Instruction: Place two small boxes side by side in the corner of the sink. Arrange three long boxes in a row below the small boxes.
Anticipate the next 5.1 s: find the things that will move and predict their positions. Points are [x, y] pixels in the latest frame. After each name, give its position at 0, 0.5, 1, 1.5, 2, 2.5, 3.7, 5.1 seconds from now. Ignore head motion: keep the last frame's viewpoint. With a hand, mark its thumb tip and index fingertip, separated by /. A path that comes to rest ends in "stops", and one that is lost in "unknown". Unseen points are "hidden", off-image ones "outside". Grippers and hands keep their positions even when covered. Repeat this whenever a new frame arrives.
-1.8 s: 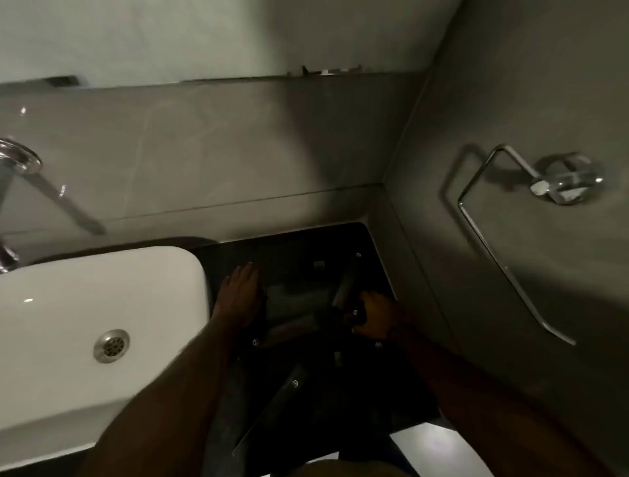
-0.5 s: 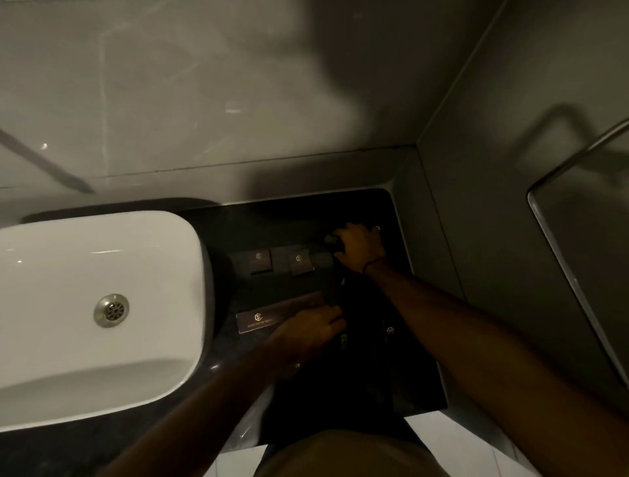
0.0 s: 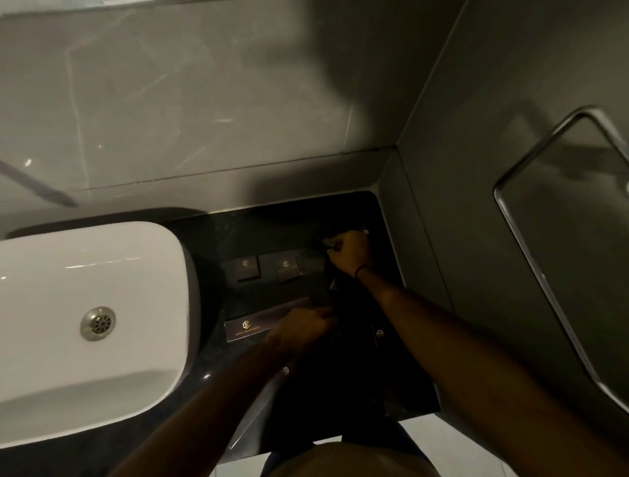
long narrow brown box: [259, 408] [259, 408] [259, 408] [259, 408] [259, 408] [259, 408] [261, 385] [270, 392]
long narrow brown box: hidden hidden hidden hidden hidden [368, 265] [303, 368] [297, 388]
long narrow brown box: [267, 320] [267, 320] [267, 320] [267, 320] [267, 320] [267, 320] [267, 320] [344, 366]
small dark bottle: [329, 244] [352, 240] [346, 247] [349, 246] [348, 246] hidden hidden hidden
small dark bottle: [333, 300] [333, 257] [330, 239] [327, 242] [324, 242] [327, 244] hidden hidden
left hand: [329, 335]/[337, 322] [335, 264]/[332, 256] [329, 232]/[325, 227] [326, 245]/[321, 234] [320, 245]/[320, 226] [329, 251]/[327, 238] [263, 387]/[249, 388] [328, 362]/[362, 355]
right hand: [332, 250]/[333, 249] [346, 241]/[348, 237] [342, 256]/[345, 249] [349, 250]/[348, 246] [350, 251]/[349, 250] [358, 267]/[371, 236] [282, 401]/[300, 367] [375, 352]/[394, 330]

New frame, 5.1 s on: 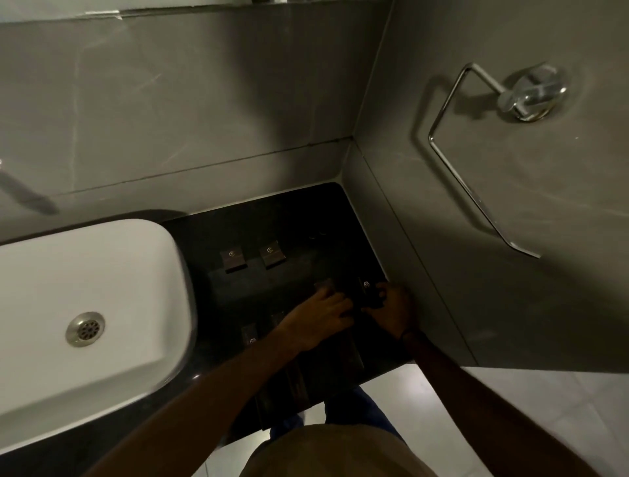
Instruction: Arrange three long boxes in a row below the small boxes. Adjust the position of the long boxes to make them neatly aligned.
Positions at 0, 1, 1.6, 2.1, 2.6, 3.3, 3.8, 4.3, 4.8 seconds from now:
long narrow brown box: [258, 372] [258, 372] [258, 372] [258, 372] [258, 372] [258, 372] [257, 374] [263, 365] [265, 361]
long narrow brown box: [293, 372] [293, 372] [293, 372] [293, 372] [293, 372] [293, 372] [290, 361] [294, 347] [294, 347]
left hand: [322, 326]/[352, 313] [238, 260]/[236, 248] [238, 265]/[237, 249] [250, 266]/[239, 238] [317, 241]/[307, 224] [311, 238]/[304, 228] [252, 332]/[239, 326] [269, 360]/[258, 352] [268, 356]/[258, 349]
right hand: [362, 311]/[375, 292] [274, 254]/[265, 240] [271, 258]/[263, 240] [281, 251]/[271, 211] [327, 239]/[325, 220] [324, 239]/[324, 224] [279, 330]/[289, 308] [280, 347]/[291, 330] [280, 347]/[291, 330]

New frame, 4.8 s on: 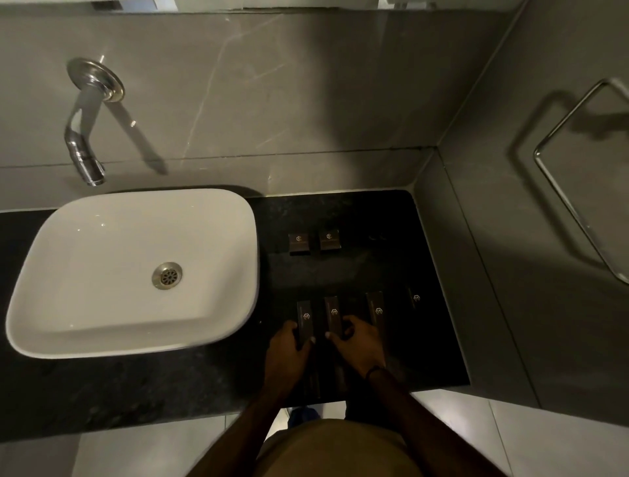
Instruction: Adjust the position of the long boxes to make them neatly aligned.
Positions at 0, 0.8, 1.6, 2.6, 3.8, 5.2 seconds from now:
long narrow brown box: [307, 344] [307, 340] [310, 324] [310, 321] [312, 315] [312, 315]
long narrow brown box: [335, 339] [336, 337] [334, 318] [334, 318] [333, 312] [333, 312]
long narrow brown box: [383, 334] [383, 334] [383, 334] [383, 334] [375, 311] [379, 314]
long narrow brown box: [425, 324] [425, 324] [425, 324] [425, 324] [414, 305] [413, 310]
left hand: [314, 339]/[305, 330] [314, 332]/[306, 324] [314, 310]/[302, 304] [316, 306]/[305, 302] [384, 301]/[363, 278] [391, 304]/[368, 288]
right hand: [326, 334]/[338, 321] [328, 332]/[337, 319] [327, 307]/[337, 300] [325, 307]/[335, 299] [402, 307]/[414, 290] [402, 314]/[413, 296]

